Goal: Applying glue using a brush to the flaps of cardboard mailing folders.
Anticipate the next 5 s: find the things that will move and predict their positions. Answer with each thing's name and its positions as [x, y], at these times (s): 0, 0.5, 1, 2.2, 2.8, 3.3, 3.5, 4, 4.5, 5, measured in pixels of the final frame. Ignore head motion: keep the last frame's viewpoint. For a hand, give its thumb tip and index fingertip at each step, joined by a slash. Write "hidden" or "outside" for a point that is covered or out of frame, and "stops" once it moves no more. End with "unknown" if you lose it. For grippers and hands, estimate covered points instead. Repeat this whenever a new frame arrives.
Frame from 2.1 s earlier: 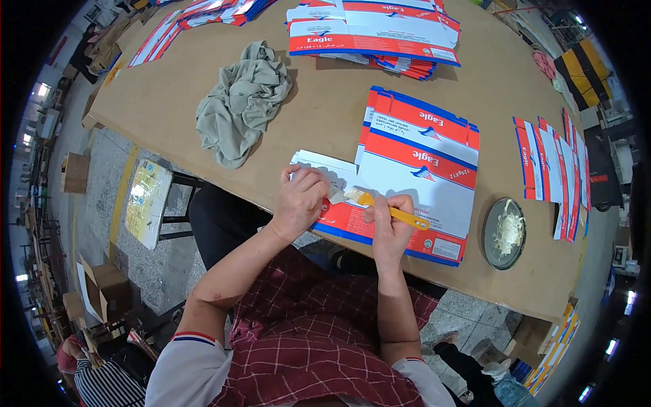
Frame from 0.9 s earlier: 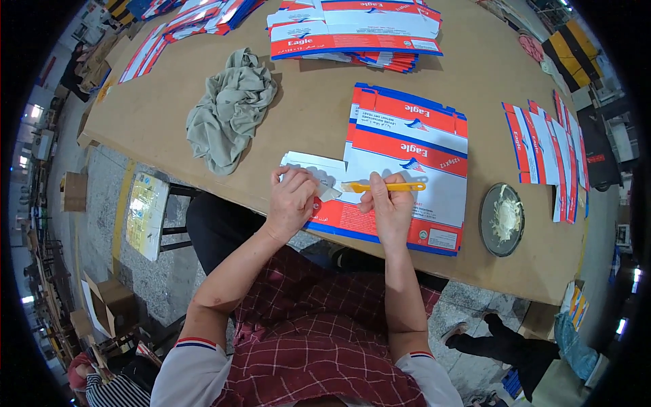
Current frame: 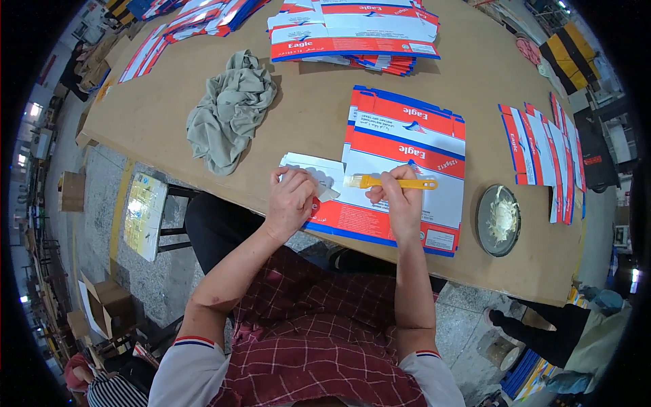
yellow-handled glue brush: [390, 183] [373, 191] [381, 192] [413, 181] [402, 184] [394, 189] [388, 194] [378, 200] [373, 201] [383, 199]
red, white and blue cardboard folder: [400, 175] [401, 175] [401, 178] [418, 185] hidden hidden hidden hidden hidden hidden
red, white and blue cardboard folder: [366, 26] [366, 26] [366, 26] [346, 8] [396, 178] [399, 175] stops
left hand: [309, 191]/[311, 192] [308, 191]/[311, 194] [308, 194]/[311, 194] [271, 34]/[279, 24] [309, 191]/[314, 177] [308, 184]/[315, 175] [305, 189]/[308, 189] [306, 194]/[308, 195] stops
right hand: [386, 173]/[387, 181] [365, 186]/[366, 190] [375, 186]/[375, 192] [420, 175]/[413, 178] [410, 180]/[409, 183] [401, 184]/[400, 186] [385, 184]/[387, 191] [367, 190]/[375, 199] [360, 193]/[370, 201] [372, 198]/[372, 199]

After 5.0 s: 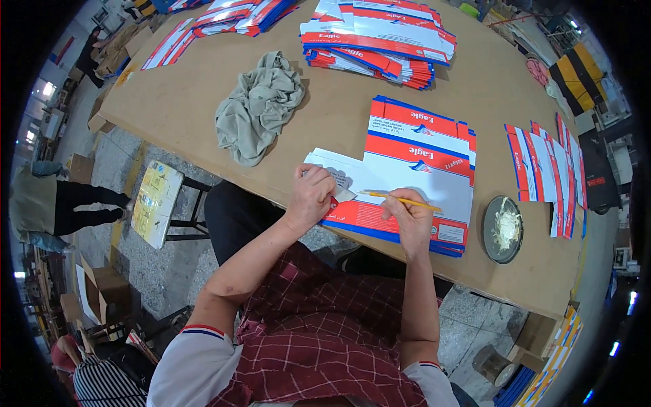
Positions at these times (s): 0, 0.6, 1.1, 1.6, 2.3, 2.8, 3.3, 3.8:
yellow-handled glue brush: [401, 199] [390, 191] [393, 187] [393, 185] [400, 184] [433, 185] [457, 213] [433, 217]
red, white and blue cardboard folder: [391, 31] [391, 31] [391, 31] [391, 31] [391, 31] [391, 31] [383, 25] [372, 27]
left hand: [327, 190]/[328, 191] [324, 190]/[328, 192] [326, 190]/[329, 190] [326, 192]/[328, 192] [318, 189]/[323, 188] [356, 157]/[355, 143] [327, 54]/[327, 53] [336, 48]/[337, 38]
right hand: [390, 198]/[390, 198] [389, 185]/[384, 189] [387, 182]/[384, 187] [392, 173]/[387, 184] [403, 174]/[399, 182] [446, 180]/[443, 182] [462, 202]/[453, 210] [435, 209]/[437, 226]

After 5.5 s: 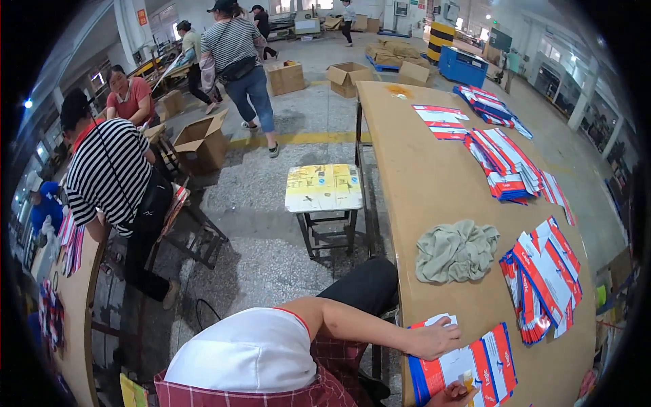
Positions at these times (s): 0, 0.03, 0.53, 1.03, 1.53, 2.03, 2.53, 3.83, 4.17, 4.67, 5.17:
yellow-handled glue brush: [467, 385] [468, 384] outside outside outside [462, 399] [458, 378] [462, 388] [472, 399] [467, 402] [463, 387]
red, white and blue cardboard folder: [468, 366] [467, 366] [464, 388] [471, 390] [474, 390] [476, 386] [476, 382] [475, 385] [473, 383] [473, 383] hidden
red, white and blue cardboard folder: [546, 277] [546, 277] [546, 277] [546, 277] [546, 277] [546, 277] [546, 277] [546, 277] [546, 277] [552, 278] [473, 384]
left hand: [443, 348]/[456, 344] [443, 348]/[455, 344] [444, 357]/[451, 358] [434, 335]/[446, 338] [434, 334]/[445, 338] [432, 341]/[437, 344] [431, 341]/[434, 345] [436, 343]/[440, 343] [451, 354]/[452, 347] [510, 254]/[514, 253] [410, 339]/[424, 336]
right hand: [481, 388]/[470, 388] [482, 388]/[469, 388] outside outside outside [468, 394]/[463, 397] [463, 372]/[457, 377] [466, 383]/[461, 385] [479, 397]/[475, 397] [474, 401]/[469, 403] [471, 384]/[466, 386]

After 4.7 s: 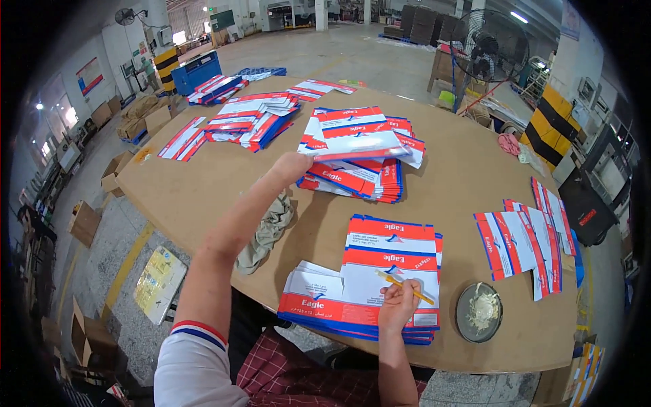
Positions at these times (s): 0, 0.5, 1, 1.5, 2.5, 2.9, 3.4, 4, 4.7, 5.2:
yellow-handled glue brush: [405, 287] [382, 286] [382, 284] [503, 325] [392, 285] [359, 278] [357, 281] [357, 284] [357, 284] [368, 279]
red, white and blue cardboard folder: [358, 140] [385, 276] stops
left hand: [300, 169]/[304, 164] [293, 310]/[299, 297] [306, 285]/[314, 271] [302, 282]/[310, 271] [308, 288]/[310, 287] stops
right hand: [408, 280]/[407, 285] [385, 277]/[384, 282] [387, 278]/[386, 283] [506, 317]/[501, 323] [401, 273]/[396, 285] [355, 268]/[354, 281] [351, 273]/[351, 284] [349, 278]/[350, 288] [351, 276]/[352, 288] [363, 270]/[360, 279]

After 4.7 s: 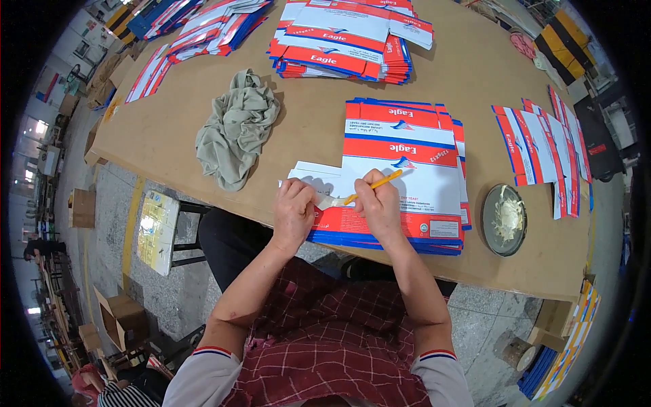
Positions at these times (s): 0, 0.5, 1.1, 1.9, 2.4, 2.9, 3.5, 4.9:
yellow-handled glue brush: [369, 188] [382, 181] [374, 185] [373, 186] [368, 185] [392, 180] [435, 194] [442, 211]
crumpled grey-green cloth: [237, 128] [237, 128] [237, 128] [237, 128] [237, 128] [237, 128] [237, 128] [301, 170]
left hand: [308, 201]/[311, 200] [305, 201]/[310, 200] [307, 201]/[311, 199] [307, 201]/[310, 199] [308, 200]/[311, 199] [309, 197]/[312, 190] [316, 93]/[319, 65] [335, 209]/[338, 195]
right hand: [360, 179]/[362, 193] [375, 171]/[372, 182] [364, 180]/[363, 189] [371, 173]/[366, 187] [365, 174]/[363, 187] [387, 168]/[382, 179] [445, 184]/[437, 189] [452, 204]/[445, 209]

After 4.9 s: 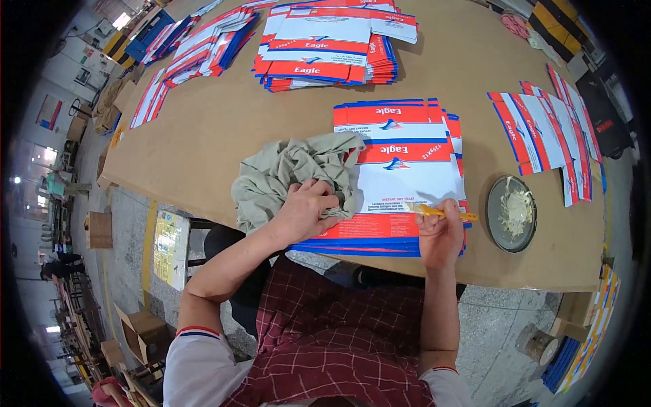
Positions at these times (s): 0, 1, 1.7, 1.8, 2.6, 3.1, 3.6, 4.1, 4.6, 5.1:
yellow-handled glue brush: [439, 213] [430, 208] [483, 219] [489, 229] [492, 262] stops
crumpled grey-green cloth: [295, 183] [211, 137] stops
stack of printed cardboard folders: [320, 43] [320, 36] [317, 56] [325, 56] [310, 53] [309, 27] [319, 36] [302, 45] [307, 14] outside
left hand: [333, 219]/[334, 205] [330, 89]/[334, 59] [286, 95]/[295, 84] [284, 104]/[293, 92] [302, 103]/[310, 87] [330, 97]/[331, 76] [275, 54]/[269, 56] [278, 52]/[278, 52] [264, 24]/[264, 23] [187, 13]/[132, 13]
right hand: [450, 204]/[444, 210] [439, 198]/[438, 205] [491, 223]/[484, 214] [497, 233]/[493, 222] [473, 199]/[473, 182] [366, 28]/[367, 17] [351, 39]/[361, 38] [354, 32]/[356, 33] [343, 9]/[347, 6] outside

